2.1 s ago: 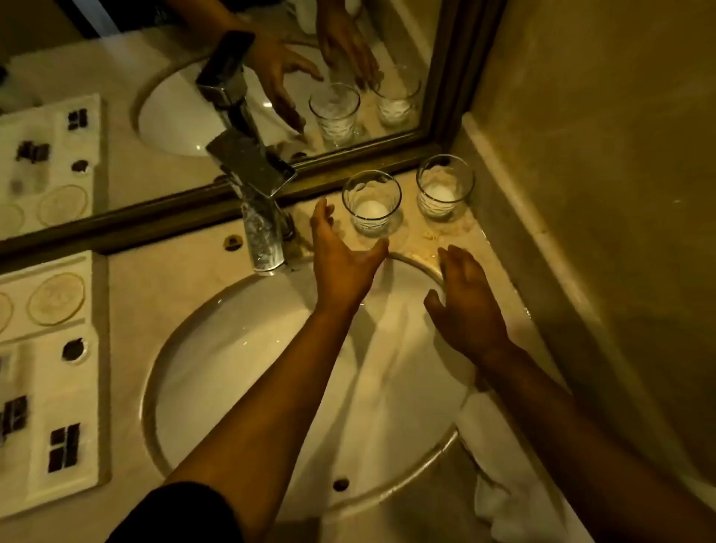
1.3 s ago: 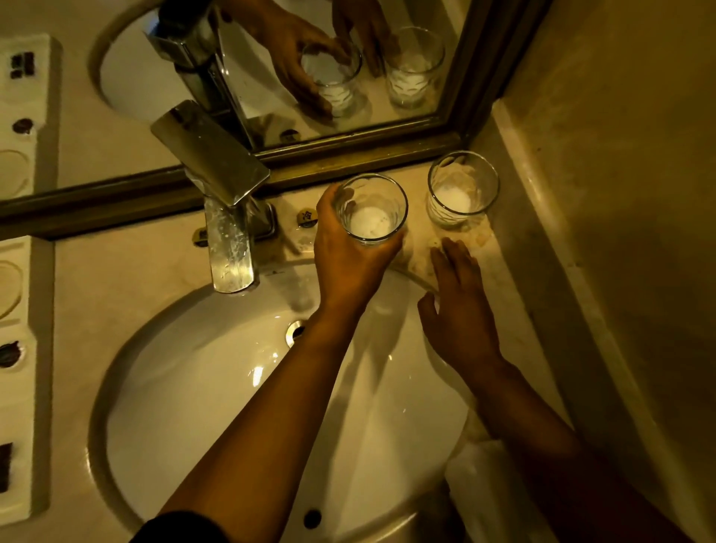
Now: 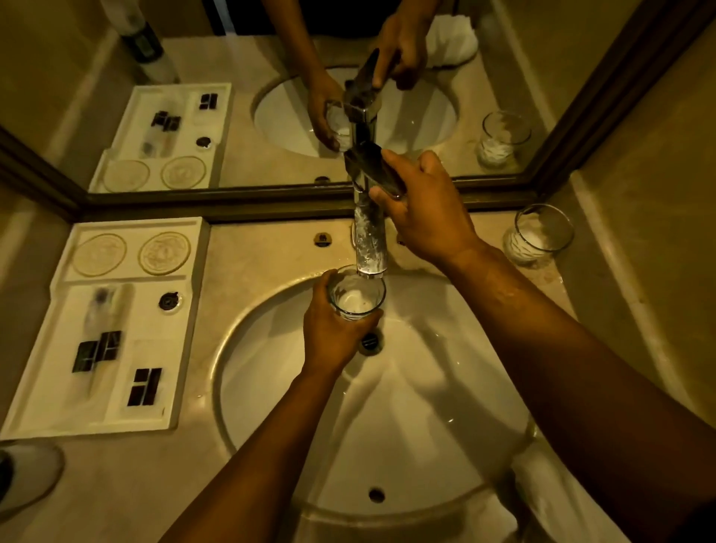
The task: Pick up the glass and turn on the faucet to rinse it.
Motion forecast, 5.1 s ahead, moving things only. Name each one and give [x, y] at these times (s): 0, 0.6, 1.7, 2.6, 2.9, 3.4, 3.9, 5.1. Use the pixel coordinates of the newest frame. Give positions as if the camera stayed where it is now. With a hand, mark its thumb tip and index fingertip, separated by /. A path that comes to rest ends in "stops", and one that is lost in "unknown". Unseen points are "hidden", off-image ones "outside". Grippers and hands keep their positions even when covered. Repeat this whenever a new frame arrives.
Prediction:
clear drinking glass: [357, 294] [357, 297] [367, 318] [370, 292] [365, 299] stops
left hand: [383, 312]/[338, 270] [381, 320]/[342, 273] [377, 355]/[366, 290] [349, 288]/[365, 280] [352, 282]/[368, 286] [346, 282]/[355, 304] [351, 288]/[362, 301] [348, 281]/[361, 282]
right hand: [374, 183]/[382, 144] [370, 179]/[387, 143] [380, 348]/[362, 340] [345, 304]/[348, 309] [342, 320]/[348, 333] [334, 314]/[336, 317] [333, 319]/[334, 317] [367, 291]/[356, 293]

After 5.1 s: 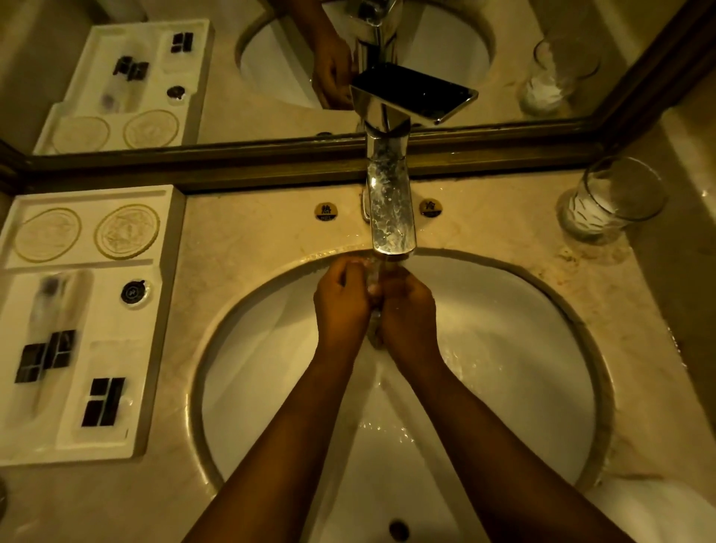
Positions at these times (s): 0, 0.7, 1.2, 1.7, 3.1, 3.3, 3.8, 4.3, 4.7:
left hand: [359, 263]/[375, 265] [381, 262]/[390, 291] [361, 264]/[380, 272] [371, 287]/[367, 318] [374, 265]/[390, 284] [367, 259]/[390, 264] [374, 255]/[390, 265] [373, 257]/[386, 277] [372, 267]/[385, 265]
right hand: [383, 276]/[369, 279] [362, 326]/[357, 307] [358, 286]/[353, 288] [370, 328]/[362, 317] [363, 329]/[351, 313] [361, 306]/[356, 303] [358, 294]/[354, 297] [360, 327]/[349, 304] [392, 265]/[378, 283]

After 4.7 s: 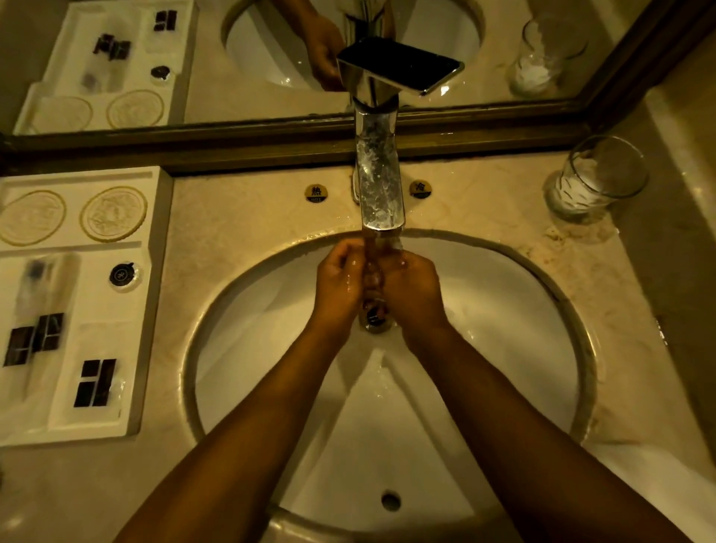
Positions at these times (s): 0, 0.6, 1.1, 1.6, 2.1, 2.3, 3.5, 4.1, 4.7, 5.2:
clear drinking glass: [375, 271] [369, 284] [376, 283] [385, 275] [382, 272] [382, 266] [374, 282] [373, 290] [368, 286] [375, 281]
left hand: [363, 248]/[376, 246] [355, 250]/[375, 264] [375, 258]/[392, 274] [375, 255]/[389, 246] [371, 241]/[396, 257] [370, 243]/[385, 254] [366, 256]/[377, 274] [370, 265]/[379, 261] [339, 244]/[361, 260] [370, 243]/[371, 284]
right hand: [383, 245]/[369, 263] [378, 260]/[366, 280] [397, 251]/[376, 273] [420, 265]/[406, 281] [399, 256]/[379, 273] [366, 276]/[358, 281] [366, 324]/[353, 297] [376, 254]/[370, 278] [369, 261]/[369, 261] [381, 250]/[366, 254]

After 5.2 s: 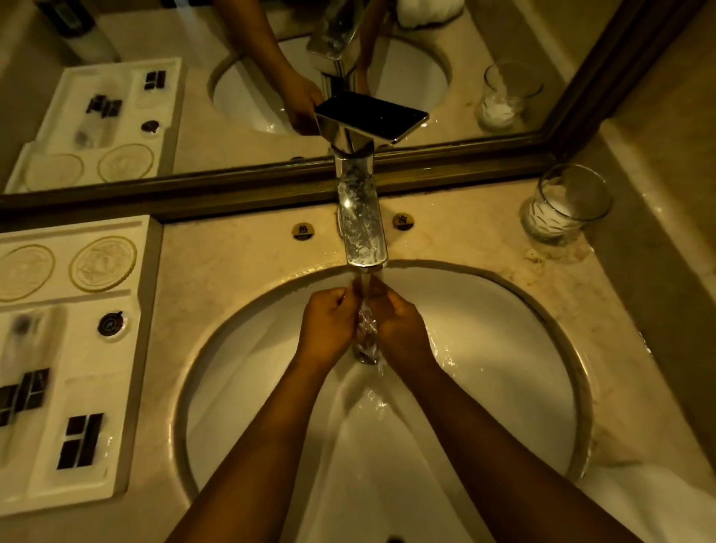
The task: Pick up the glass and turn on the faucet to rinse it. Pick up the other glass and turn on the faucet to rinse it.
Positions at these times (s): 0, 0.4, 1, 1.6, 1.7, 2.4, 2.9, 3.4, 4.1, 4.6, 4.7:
clear drinking glass: [365, 313] [366, 302] [369, 299] [366, 304] [364, 306] [374, 362] [382, 379] [434, 296] [466, 208] stops
clear drinking glass: [566, 203] [566, 203] [566, 203] [566, 203] [566, 203] [566, 203] [566, 203] [566, 203] [567, 198] [565, 210] [557, 225]
left hand: [358, 276]/[361, 316] [346, 271]/[360, 300] [355, 274]/[378, 276] [358, 318]/[367, 275] [357, 324]/[363, 273] [366, 328]/[380, 350] [389, 362]/[393, 374] [475, 321]/[419, 270] [510, 226]/[441, 180] [497, 230]/[422, 189] [468, 239]/[423, 218]
right hand: [368, 283]/[353, 288] [357, 296]/[358, 280] [362, 293]/[377, 263] [348, 339]/[368, 273] [347, 341]/[366, 272] [359, 349]/[356, 365] [363, 379]/[382, 390] [495, 306]/[511, 277] [521, 211]/[594, 209] [523, 221]/[590, 209] [516, 238]/[585, 219]

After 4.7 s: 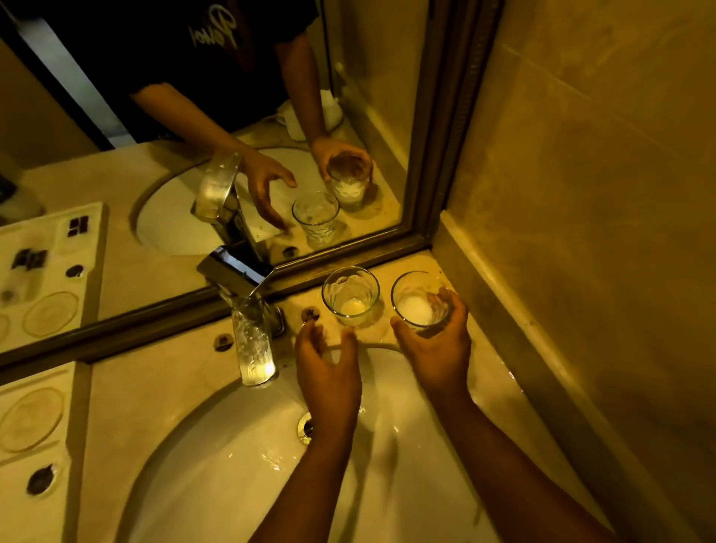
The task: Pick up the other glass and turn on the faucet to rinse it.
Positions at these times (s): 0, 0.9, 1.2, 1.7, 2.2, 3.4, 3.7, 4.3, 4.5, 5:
clear drinking glass: [421, 302] [278, 400] [289, 390] [294, 400] [285, 398] [278, 402] [274, 403] [280, 407] [276, 402] [278, 395]
left hand: [352, 330]/[317, 317] [264, 383]/[281, 386] [275, 376]/[281, 371] [274, 376]/[291, 380] [265, 373]/[296, 376] [267, 383]/[292, 404] [251, 381]/[279, 381] [267, 386]/[292, 397] [257, 374]/[289, 409] [263, 389]/[279, 386]
right hand: [391, 321]/[443, 292] [282, 435]/[273, 422] [297, 429]/[267, 403] [294, 436]/[275, 420] [271, 402]/[269, 400] [260, 438]/[270, 435] [264, 390]/[265, 410] [266, 446]/[265, 442] [267, 432]/[267, 429] [259, 386]/[269, 407]

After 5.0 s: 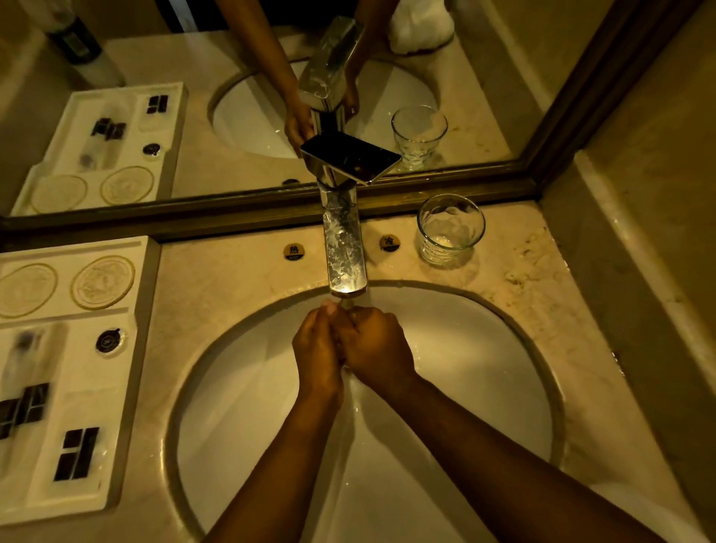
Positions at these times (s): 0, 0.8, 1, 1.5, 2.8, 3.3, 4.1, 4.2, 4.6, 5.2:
clear drinking glass: [348, 316] [352, 319] [349, 319] [342, 332] [344, 326] [326, 346] [354, 326] [354, 324] [358, 319] [354, 327]
left hand: [331, 306]/[348, 308] [332, 303]/[357, 320] [338, 308]/[349, 304] [333, 313]/[337, 357] [331, 311]/[346, 312] [321, 322]/[348, 337] [348, 307]/[347, 294] [346, 302]/[348, 293] [345, 297]/[369, 299] [333, 301]/[351, 298]
right hand: [334, 300]/[335, 327] [338, 315]/[335, 336] [346, 307]/[341, 328] [337, 363]/[336, 355] [324, 360]/[313, 353] [348, 370]/[324, 353] [354, 304]/[330, 307] [354, 304]/[333, 304] [346, 317]/[361, 285] [365, 305]/[361, 299]

